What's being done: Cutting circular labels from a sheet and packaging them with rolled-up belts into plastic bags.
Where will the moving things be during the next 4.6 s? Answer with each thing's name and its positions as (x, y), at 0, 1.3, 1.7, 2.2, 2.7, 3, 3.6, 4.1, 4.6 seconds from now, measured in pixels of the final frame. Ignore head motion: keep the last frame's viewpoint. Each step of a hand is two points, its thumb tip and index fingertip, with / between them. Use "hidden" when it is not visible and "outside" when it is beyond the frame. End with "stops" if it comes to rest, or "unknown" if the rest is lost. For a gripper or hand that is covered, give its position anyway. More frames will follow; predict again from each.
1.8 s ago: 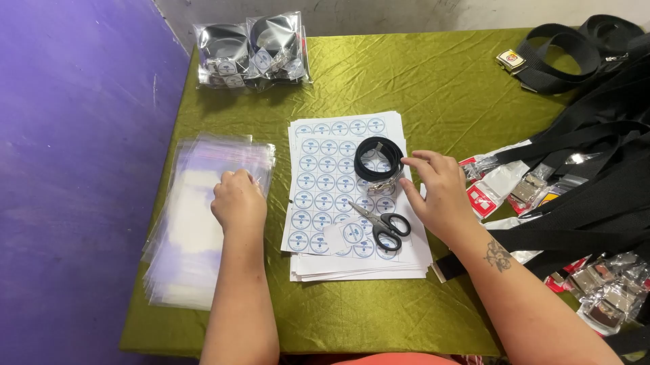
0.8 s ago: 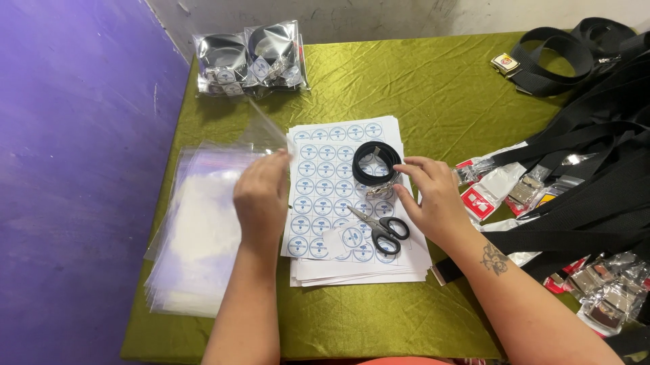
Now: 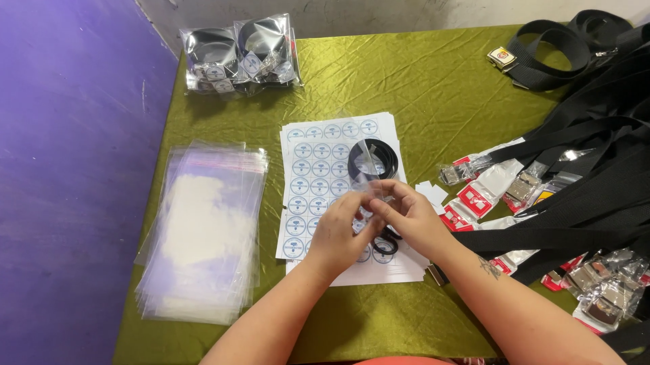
rolled black belt with metal buckle: (373, 162) (373, 162) (378, 168) (382, 166) (368, 173) (344, 199) (376, 163) (349, 193) (357, 192)
clear plastic bag: (350, 157) (322, 150) (315, 151) (316, 150) (302, 148) (300, 149) (302, 150) (299, 150) (301, 144)
left hand: (381, 219)/(372, 207) (333, 191)/(347, 183) (338, 195)/(340, 186) (340, 199)/(336, 189) (338, 204)/(332, 182) (348, 201)/(336, 186) (326, 202)/(335, 176) (344, 205)/(337, 170) (323, 203)/(335, 167)
right hand: (372, 201)/(368, 184) (382, 191)/(377, 169) (380, 196)/(376, 175) (383, 191)/(384, 181) (379, 209)/(378, 194) (360, 228)/(355, 216) (389, 194)/(388, 182) (364, 221)/(359, 210) (366, 219)/(363, 206)

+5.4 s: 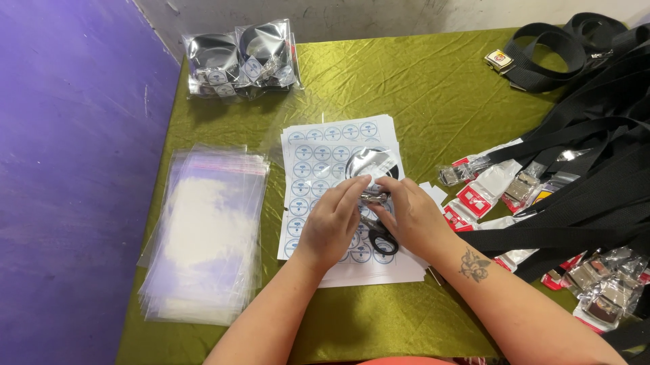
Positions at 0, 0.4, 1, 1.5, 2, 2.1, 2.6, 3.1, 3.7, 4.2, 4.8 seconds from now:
rolled black belt with metal buckle: (372, 173) (379, 166) (365, 176) (361, 183) (359, 183) (360, 181) (363, 175) (362, 173) (365, 172) (353, 181) (365, 184)
clear plastic bag: (323, 144) (325, 142) (301, 145) (310, 149) (324, 155) (331, 158) (349, 165) (367, 169) (391, 197) (388, 210) (398, 215)
left hand: (355, 202)/(367, 177) (345, 189)/(298, 156) (332, 183)/(326, 165) (326, 182)/(334, 170) (339, 185)/(347, 168) (346, 189)/(351, 173) (376, 203)/(376, 185) (320, 189)/(330, 165) (364, 202)/(358, 184) (313, 185)/(332, 168) (339, 194)/(345, 175)
right hand: (376, 205)/(379, 183) (385, 192)/(379, 173) (371, 209)/(383, 189) (364, 218)/(365, 207) (366, 216)/(367, 201) (365, 214)/(365, 198) (372, 212)/(367, 189) (372, 206)/(369, 190) (373, 205)/(369, 187) (362, 215)/(356, 196) (366, 212)/(364, 192)

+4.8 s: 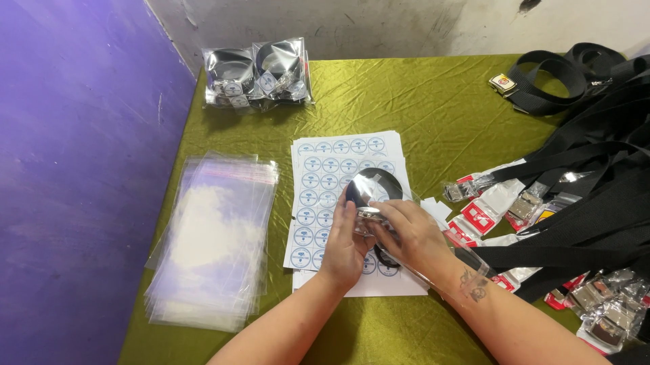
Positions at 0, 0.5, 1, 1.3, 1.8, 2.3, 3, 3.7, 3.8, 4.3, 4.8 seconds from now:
rolled black belt with metal buckle: (374, 196) (374, 187) (387, 185) (377, 180) (363, 169) (366, 159) stops
clear plastic bag: (404, 228) (408, 219) (416, 217) (411, 212) (397, 200) (398, 193) (407, 175) stops
black-handled scissors: (385, 252) (385, 252) (385, 252) (385, 252) (385, 252) (385, 252) (385, 252) (378, 241) (380, 236) (406, 205) (401, 206)
small paper piece with circular label: (350, 251) (350, 251) (350, 251) (350, 251) (350, 251) (350, 251) (350, 251) (348, 251) (349, 246) (355, 216) (360, 203)
left hand: (348, 204)/(353, 187) (367, 208)/(362, 190) (369, 208)/(378, 209) (355, 202)/(368, 210) (338, 191)/(359, 197) (329, 182)/(350, 188) (344, 249)/(323, 233) (343, 254)/(337, 239) (336, 245)/(337, 236) (352, 215)/(351, 181) (371, 215)/(371, 209)
right hand: (374, 223)/(373, 204) (378, 217)/(374, 198) (383, 204)/(384, 186) (384, 204)/(386, 191) (400, 202)/(386, 187) (415, 216)/(390, 197) (448, 207)/(461, 222) (390, 252)/(396, 243) (389, 249)/(398, 239) (387, 221)/(392, 201) (378, 221)/(387, 208)

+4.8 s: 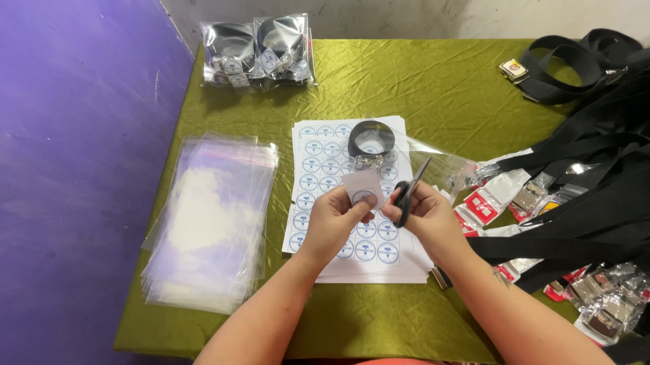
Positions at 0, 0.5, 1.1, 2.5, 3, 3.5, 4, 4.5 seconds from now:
black-handled scissors: (408, 194) (366, 216) stops
small paper piece with circular label: (363, 190) (327, 167) (342, 176) stops
left hand: (374, 202)/(373, 196) (341, 174)/(342, 172) (356, 186)/(354, 181) (358, 187)/(358, 189) (358, 187)/(357, 187) (357, 187)/(357, 187) (357, 185)/(356, 180) (352, 185)/(352, 176)
right hand: (381, 209)/(390, 196) (365, 239)/(357, 228) (365, 242)/(356, 227) (362, 240)/(360, 230) (359, 238)/(359, 232) stops

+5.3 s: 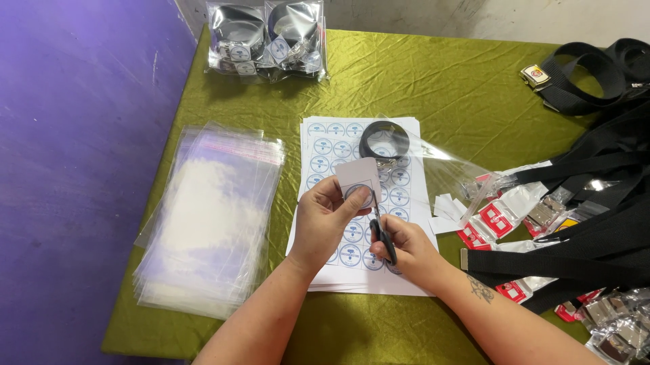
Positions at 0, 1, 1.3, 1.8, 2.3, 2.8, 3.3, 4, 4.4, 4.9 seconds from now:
small paper piece with circular label: (359, 182) (362, 187) (364, 188) (367, 190) (371, 192) (362, 177) (362, 175) (368, 181) (373, 184) (375, 184)
left hand: (367, 193)/(365, 181) (373, 197)/(370, 187) (373, 197)/(371, 189) (374, 199)/(370, 189) (376, 202)/(374, 192) (367, 192)/(364, 186) (350, 181)/(351, 182) (357, 187)/(359, 191) (363, 189)/(366, 195) (365, 190)/(367, 194)
right hand: (367, 243)/(373, 244) (366, 242)/(372, 243) (367, 244)/(373, 243) (368, 243)/(374, 243) (370, 242)/(374, 241) (368, 241)/(373, 241) (370, 258)/(371, 247) (372, 248)/(371, 244) stops

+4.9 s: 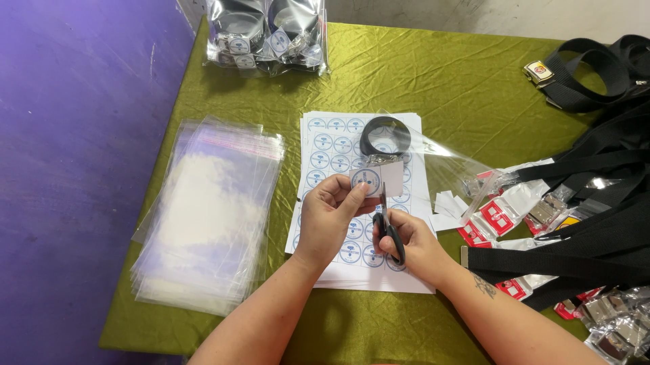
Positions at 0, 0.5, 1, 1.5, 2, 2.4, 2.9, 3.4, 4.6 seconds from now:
black-handled scissors: (386, 221) (386, 221) (385, 220) (385, 220) (386, 218) (387, 218) (388, 217) (391, 217) (373, 224)
small paper piece with circular label: (377, 180) (377, 180) (376, 179) (376, 180) (379, 181) (379, 183) (383, 186) (385, 188) (353, 160)
left hand: (366, 186)/(368, 190) (367, 187)/(369, 190) (365, 186)/(369, 190) (364, 186)/(366, 192) (366, 189)/(367, 195) (367, 191)/(368, 196) (372, 194)/(371, 198) (373, 195)/(372, 202) (342, 173)/(342, 178)
right hand: (374, 241)/(374, 235) (376, 239)/(375, 235) (374, 238)/(372, 237) (371, 236)/(373, 238) (372, 236)/(375, 237) (373, 235)/(375, 236) (374, 234)/(377, 234) (376, 233)/(376, 233) (390, 235)/(393, 225)

